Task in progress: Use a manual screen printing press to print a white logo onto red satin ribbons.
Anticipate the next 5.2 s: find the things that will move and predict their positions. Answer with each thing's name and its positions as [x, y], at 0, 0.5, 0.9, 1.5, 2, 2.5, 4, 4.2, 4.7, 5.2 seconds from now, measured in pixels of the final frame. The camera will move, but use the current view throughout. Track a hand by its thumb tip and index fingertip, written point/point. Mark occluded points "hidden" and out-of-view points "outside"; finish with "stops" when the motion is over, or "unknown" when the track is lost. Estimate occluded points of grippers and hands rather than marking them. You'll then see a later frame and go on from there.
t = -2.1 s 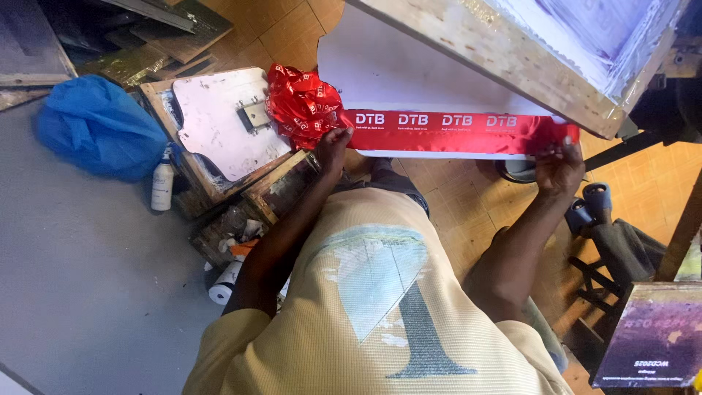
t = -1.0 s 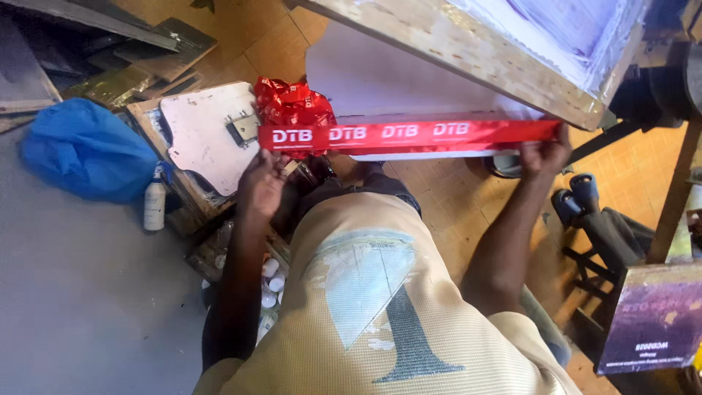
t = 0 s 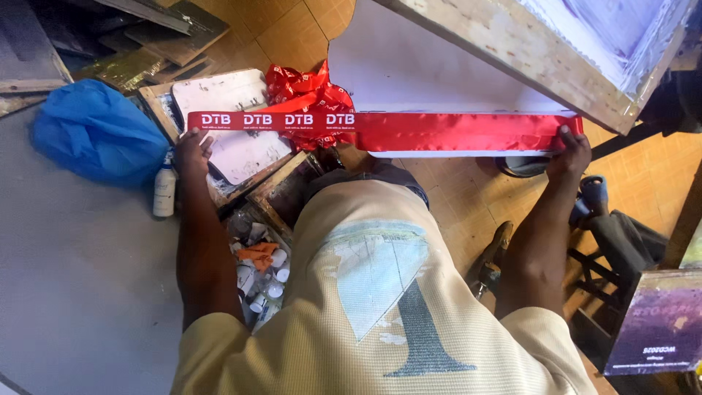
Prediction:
red satin ribbon: [395, 123] [391, 127] [394, 127] [386, 125] [390, 127] [407, 131] [465, 133] [460, 134] [468, 130] [475, 124]
red satin ribbon: [450, 143] [450, 143] [450, 143] [450, 143] [450, 143] [450, 143] [465, 152] [459, 151] [478, 148] [474, 143]
left hand: [207, 131]/[199, 128] [207, 136]/[202, 134] [200, 136]/[199, 133] [199, 133]/[195, 134] [197, 132]/[198, 130] [233, 131]/[222, 135] [399, 158]/[374, 125] [401, 153]/[372, 121] [420, 165]/[400, 128] [416, 143]/[382, 112]
right hand: [560, 127]/[572, 139] [567, 124]/[575, 140] [567, 122]/[569, 136] [563, 121]/[565, 136] [565, 122]/[565, 132] [553, 122]/[569, 143] [483, 139]/[513, 120] [479, 138]/[521, 117] [402, 172]/[392, 148] [466, 166]/[512, 127]

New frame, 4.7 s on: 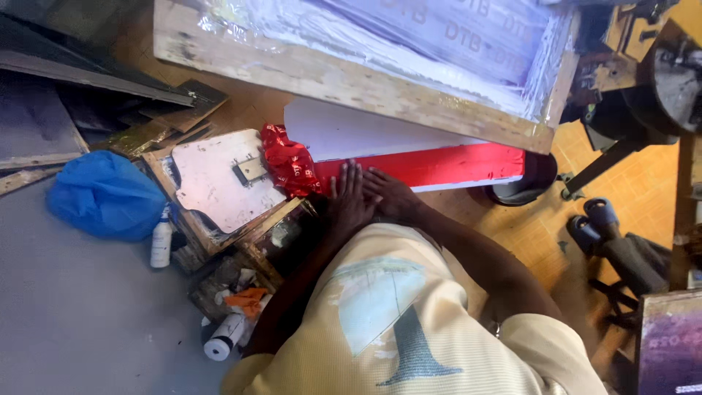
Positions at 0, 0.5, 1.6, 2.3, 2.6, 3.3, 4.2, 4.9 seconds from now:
red satin ribbon: [411, 161] [415, 155] [395, 155] hidden hidden hidden hidden hidden
red satin ribbon: [422, 177] [416, 174] [394, 173] hidden hidden hidden hidden hidden
wooden-framed printing screen: [389, 49] [389, 49] outside [414, 72] [405, 105] [387, 132] [384, 124] [370, 121]
small dark squeegee: hidden outside outside outside outside [487, 97] [418, 164] [311, 159]
left hand: [382, 198]/[359, 166] [373, 178]/[341, 154] [360, 168]/[334, 144] [233, 189]/[272, 173] [265, 202]/[282, 204] [286, 201]/[295, 212] [302, 190]/[305, 195] [304, 188]/[302, 197]
right hand: [365, 206]/[354, 185] [425, 195]/[459, 155] [444, 154]/[454, 142] [411, 237]/[411, 223] [460, 176]/[461, 176] [482, 105]/[496, 97] [437, 172]/[442, 159] [322, 169]/[333, 157]

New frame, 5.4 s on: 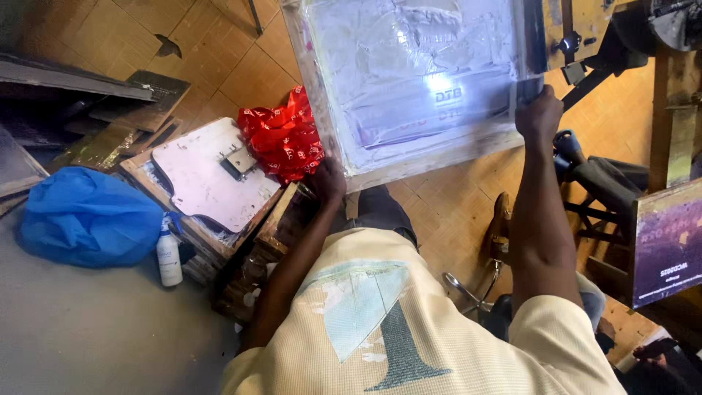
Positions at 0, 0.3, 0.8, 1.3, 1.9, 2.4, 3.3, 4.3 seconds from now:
wooden-framed printing screen: [411, 66] [418, 69] [415, 70] [412, 62] [414, 64] [409, 58] [425, 53] [515, 78]
small dark squeegee: [529, 94] [448, 113] [373, 121] [519, 75] [355, 108] [425, 78] [591, 18] [591, 18]
left hand: [328, 152]/[338, 166] [321, 150]/[335, 163] [326, 154]/[333, 167] [326, 152]/[334, 161] [332, 153]/[337, 168] [328, 151]/[335, 162] [328, 182]/[329, 182] [346, 149]/[354, 149]
right hand: [522, 96]/[535, 94] [458, 130]/[468, 115] [385, 140]/[385, 127] [513, 78]/[525, 80] [379, 130]/[384, 121] [438, 96]/[440, 88] [402, 136]/[401, 126] [446, 261]/[435, 222]

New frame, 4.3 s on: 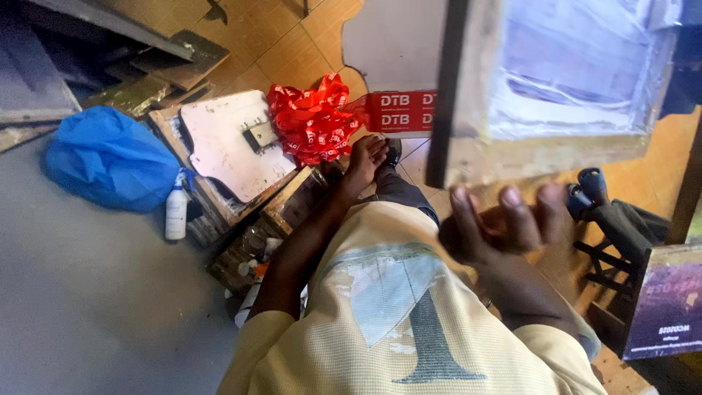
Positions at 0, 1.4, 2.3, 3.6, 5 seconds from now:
red satin ribbon: [400, 121] [477, 123] [492, 112] [409, 115] [416, 118]
wooden-framed printing screen: [565, 66] outside stops
left hand: [372, 136]/[380, 138] [380, 136]/[377, 137] [298, 122]/[299, 117] [219, 122]/[223, 120] [220, 118]/[224, 121]
right hand: [452, 254]/[449, 211] [603, 110]/[592, 107] [674, 110]/[671, 111] [570, 110]/[572, 119] [571, 116]/[575, 120]

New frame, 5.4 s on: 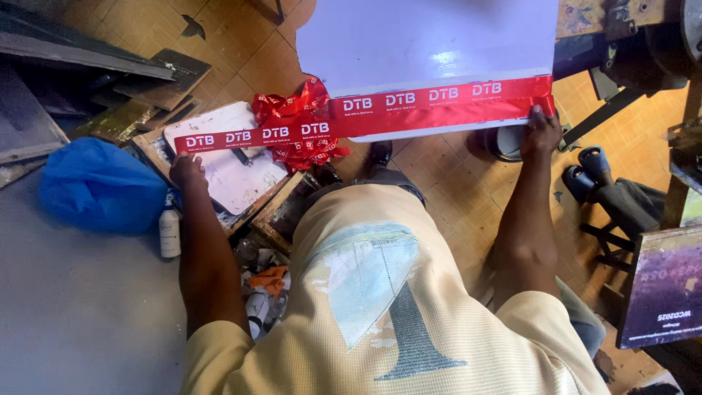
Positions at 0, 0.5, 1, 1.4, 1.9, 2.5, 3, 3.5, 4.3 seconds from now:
red satin ribbon: [439, 95] [439, 95] [439, 95] [439, 95] [439, 95] [436, 100] [434, 100] [436, 100] [432, 133]
red satin ribbon: [373, 125] [372, 128] [401, 122] [421, 86] [447, 86] stops
left hand: [182, 148]/[184, 149] [186, 152]/[186, 151] [345, 145]/[340, 130] [369, 162]/[363, 137] [316, 116]/[330, 120] [316, 109]/[327, 128] [316, 115]/[323, 120] [339, 124]/[335, 130] [299, 120]/[298, 123]
right hand: [536, 106]/[541, 110] [534, 103]/[548, 114] [384, 146]/[385, 147] [499, 121]/[500, 116] [563, 79]/[541, 98] [557, 80]/[531, 85] [559, 77]/[527, 77] [583, 86]/[583, 83] [662, 101]/[654, 83]

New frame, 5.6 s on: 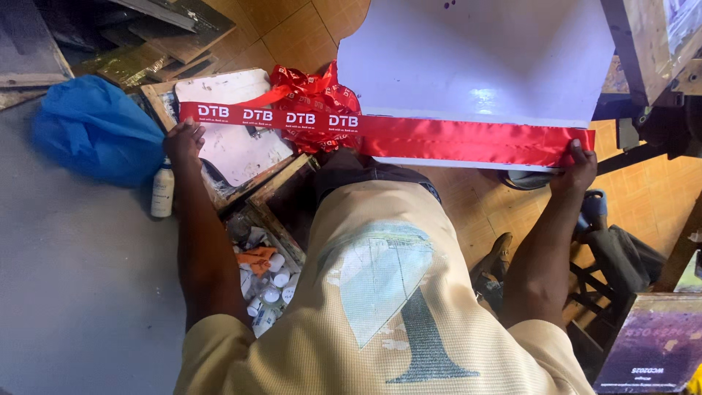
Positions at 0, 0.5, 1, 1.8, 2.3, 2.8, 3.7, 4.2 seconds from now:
red satin ribbon: [389, 127] [394, 127] [395, 128] [474, 133] [473, 131] [489, 138] hidden hidden
red satin ribbon: [455, 151] [455, 151] [455, 151] [475, 153] [466, 150] [462, 153] hidden hidden
wooden-framed printing screen: [658, 38] [658, 38] [658, 38] [658, 38] [658, 38] outside [623, 49] [575, 88]
left hand: [192, 117]/[191, 119] [193, 120]/[193, 121] [194, 122]/[191, 120] [379, 146]/[374, 125] [377, 144]/[373, 122] [402, 153]/[399, 134] [356, 160]/[361, 152] [367, 203]/[366, 178]
right hand: [572, 140]/[580, 153] [576, 138]/[582, 154] [576, 139]/[580, 153] [431, 145]/[427, 139] [550, 137]/[555, 137] [581, 72]/[599, 72] [497, 230]/[501, 218] [478, 250]/[481, 261]

